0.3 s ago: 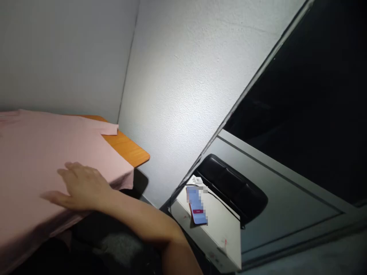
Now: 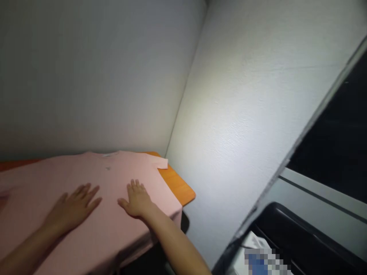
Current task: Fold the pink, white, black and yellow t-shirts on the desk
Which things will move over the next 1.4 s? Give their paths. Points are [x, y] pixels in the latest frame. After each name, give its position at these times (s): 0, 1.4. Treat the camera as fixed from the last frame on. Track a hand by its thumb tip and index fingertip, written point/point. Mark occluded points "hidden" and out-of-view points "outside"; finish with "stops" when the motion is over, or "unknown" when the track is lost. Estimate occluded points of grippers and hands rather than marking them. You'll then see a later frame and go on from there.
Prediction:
left hand: [93, 201]/[93, 188] outside
right hand: [116, 201]/[128, 184] [142, 180]/[147, 171]

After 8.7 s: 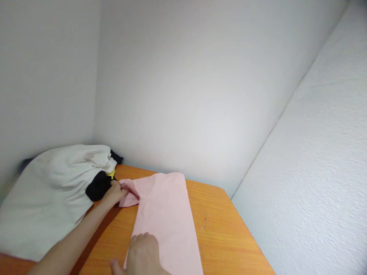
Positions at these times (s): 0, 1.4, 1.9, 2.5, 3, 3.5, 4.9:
pink t-shirt: [165, 222] [158, 260] [163, 248] [162, 220] [158, 207] [170, 207] [170, 233]
right hand: [117, 261]/[131, 247] outside unknown

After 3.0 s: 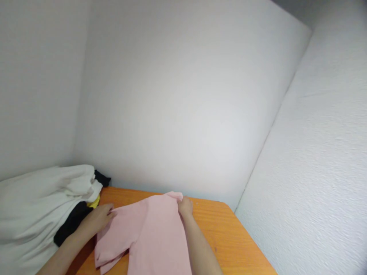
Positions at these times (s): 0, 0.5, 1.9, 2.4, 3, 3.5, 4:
pink t-shirt: [158, 241] [173, 240] outside outside outside outside outside
left hand: [115, 209]/[111, 215] [127, 196]/[125, 201] unknown
right hand: [180, 199]/[183, 200] [193, 187]/[196, 187] outside outside outside outside [163, 238]/[170, 217]

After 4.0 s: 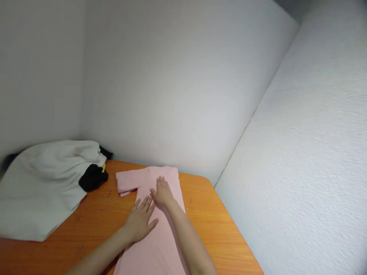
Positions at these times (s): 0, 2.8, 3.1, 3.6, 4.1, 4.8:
pink t-shirt: [156, 218] [154, 204] [154, 203] [150, 204] [147, 206] [151, 217]
left hand: [159, 220]/[156, 203] [165, 171]/[163, 172] [159, 165]/[157, 165] [155, 163]/[152, 162] [167, 171]/[164, 173] [156, 180]/[155, 173]
right hand: [151, 190]/[158, 179] [144, 185]/[148, 173] [144, 189]/[149, 175] [144, 187]/[151, 175] [164, 171]/[165, 173] [156, 177]/[161, 174]

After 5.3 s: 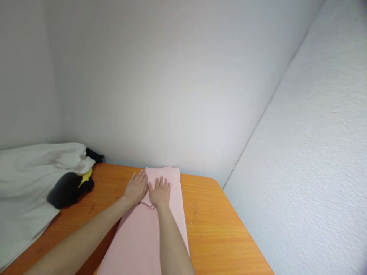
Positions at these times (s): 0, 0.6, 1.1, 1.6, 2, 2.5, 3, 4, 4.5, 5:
pink t-shirt: [152, 225] [152, 225] [152, 225] [152, 235] [147, 263] [149, 257] [152, 250] [154, 237] stops
left hand: [146, 185]/[148, 177] [129, 267]/[137, 236] outside outside unknown
right hand: [149, 184]/[158, 179] [154, 250]/[164, 223] outside outside outside unknown

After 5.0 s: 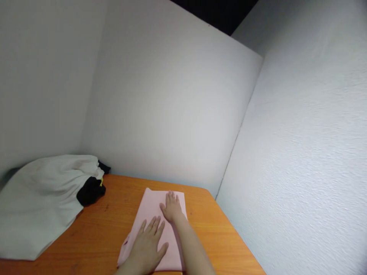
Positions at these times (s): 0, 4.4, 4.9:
white t-shirt: [40, 199] [156, 234] [162, 234]
left hand: [168, 245]/[166, 224] [147, 203]/[149, 200] unknown

